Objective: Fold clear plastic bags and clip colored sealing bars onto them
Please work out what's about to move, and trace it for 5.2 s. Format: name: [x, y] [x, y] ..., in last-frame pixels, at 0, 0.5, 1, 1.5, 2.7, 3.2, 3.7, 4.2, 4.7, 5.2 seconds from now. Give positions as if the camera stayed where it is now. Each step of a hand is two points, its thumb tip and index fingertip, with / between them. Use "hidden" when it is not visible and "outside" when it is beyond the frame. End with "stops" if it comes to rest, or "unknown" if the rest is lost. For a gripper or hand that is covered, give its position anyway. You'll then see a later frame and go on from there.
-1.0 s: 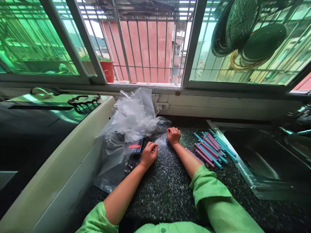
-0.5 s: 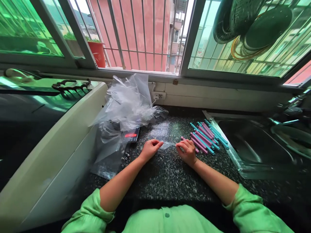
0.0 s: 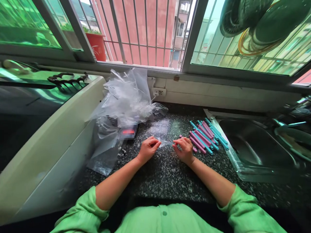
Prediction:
small clear plastic bag: [166, 143] [166, 139] [168, 138] [172, 143] [163, 146] [161, 151] [162, 163] [163, 158] stops
left hand: [161, 142]/[160, 146] [159, 140]/[158, 143] [157, 147]/[160, 147] [160, 147]/[165, 144] [155, 139]/[154, 142] [157, 139]/[155, 141] [166, 149]/[164, 145] [163, 146]/[160, 148] stops
right hand: [174, 144]/[173, 143] [178, 141]/[176, 143] [183, 136]/[178, 136] [181, 138]/[181, 140] [171, 148]/[171, 151] [170, 150]/[171, 152] [165, 152]/[167, 154] [169, 148]/[169, 150] stops

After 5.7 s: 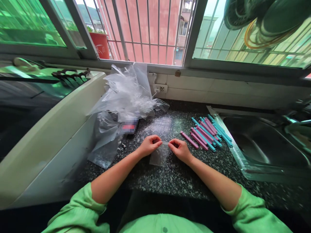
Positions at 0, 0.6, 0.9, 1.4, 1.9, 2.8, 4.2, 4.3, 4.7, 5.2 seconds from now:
small clear plastic bag: [159, 154] [161, 150] [161, 152] [160, 152] [162, 153] [168, 143] [160, 141] [159, 140] [158, 141] [163, 144]
pink sealing bar: [189, 139] [189, 139] [189, 139] [189, 139] [189, 139] [189, 139] [189, 139] [189, 139] [188, 138] [181, 135]
left hand: [164, 142]/[160, 144] [161, 139]/[159, 141] [162, 140]/[160, 143] [162, 140]/[160, 142] [163, 142]/[162, 144] [166, 147]/[162, 150] [159, 135]/[158, 139] [159, 135]/[157, 138] [159, 137]/[158, 138] [165, 138]/[163, 139]
right hand: [168, 144]/[167, 146] [170, 142]/[170, 145] [169, 143]/[169, 145] [169, 144]/[169, 145] [168, 144]/[168, 146] [174, 138]/[173, 140] [169, 148]/[169, 150] [175, 144]/[175, 145] [190, 142]/[194, 143] [185, 137]/[187, 139]

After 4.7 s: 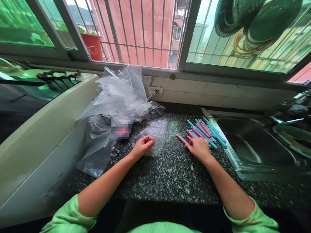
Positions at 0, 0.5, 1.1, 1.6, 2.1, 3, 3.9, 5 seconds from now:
small clear plastic bag: [154, 145] [159, 148] [160, 152] [160, 151] [159, 150] [157, 147] [155, 150] [157, 151]
pink sealing bar: [184, 141] [177, 138] [163, 139] [163, 140] [163, 140] [163, 140] [161, 141] [162, 142]
left hand: [155, 141]/[153, 142] [161, 142]/[159, 143] [162, 143]/[161, 144] [161, 140]/[159, 143] [161, 144]/[160, 143] [155, 139]/[157, 140] [156, 134]/[155, 143] [156, 135]/[155, 143]
right hand: [186, 144]/[190, 145] [181, 140]/[183, 142] [168, 144]/[169, 144] [167, 146]/[169, 143] [170, 145]/[170, 145] stops

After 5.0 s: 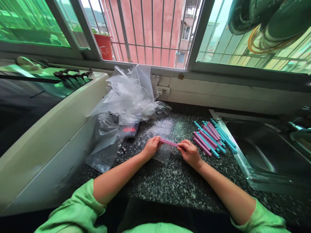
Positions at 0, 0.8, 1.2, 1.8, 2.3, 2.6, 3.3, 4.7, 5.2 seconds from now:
pink sealing bar: [169, 143] [171, 141] [174, 141] [181, 141] [184, 141] [185, 141] [184, 141] [182, 142] [179, 144]
left hand: [163, 135]/[161, 143] [162, 134]/[161, 143] [161, 134]/[160, 143] [162, 133]/[161, 141] [161, 133]/[160, 141] [161, 134]/[160, 142] [160, 133]/[159, 142] [168, 142]/[168, 144] [167, 141]/[166, 144]
right hand: [178, 147]/[177, 147] [181, 144]/[179, 144] [182, 144]/[181, 142] [184, 143]/[184, 142] [186, 143]/[185, 141] [186, 143]/[186, 140] [185, 143]/[185, 140] [182, 144]/[182, 143] [179, 147]/[179, 145]

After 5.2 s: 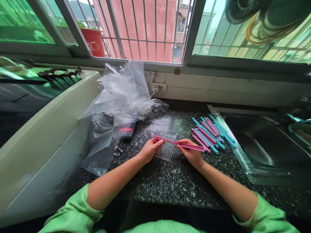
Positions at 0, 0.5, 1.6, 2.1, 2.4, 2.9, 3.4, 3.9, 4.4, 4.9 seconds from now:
pink sealing bar: [177, 143] [177, 143] [177, 143] [177, 143] [175, 143] [172, 142] [170, 142] [168, 141] [166, 141] [165, 142]
left hand: [165, 140]/[164, 143] [164, 140]/[161, 144] [163, 141]/[159, 146] [164, 141]/[160, 146] [164, 142]/[160, 147] [164, 142]/[160, 147] [164, 142]/[160, 150] [165, 144]/[165, 148] [166, 144]/[167, 143] [166, 146]/[166, 144]

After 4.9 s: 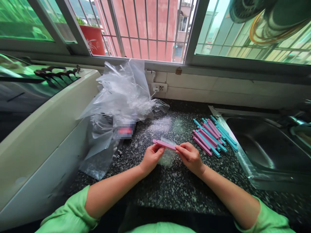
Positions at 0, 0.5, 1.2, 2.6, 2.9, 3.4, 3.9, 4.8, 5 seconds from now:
small clear plastic bag: [167, 153] [166, 154] [167, 156] [175, 111] [178, 108] stops
pink sealing bar: [166, 145] [165, 147] [168, 149] [181, 108] stops
small clear plastic bag: hidden hidden hidden hidden hidden hidden [159, 112] [138, 103] [155, 118]
left hand: [167, 148]/[167, 147] [163, 144]/[159, 153] [166, 145]/[161, 150] [174, 111]/[171, 104] [175, 109]/[175, 104] [176, 112]/[176, 110] [157, 116]/[160, 114] [132, 108]/[134, 105] [161, 139]/[164, 139]
right hand: [179, 151]/[173, 146] [177, 153]/[173, 146] [174, 152]/[175, 154] [181, 114]/[182, 115] [183, 111]/[184, 113] [185, 111]/[186, 113] [162, 107]/[162, 108] [147, 102]/[145, 105] [176, 137]/[173, 136]

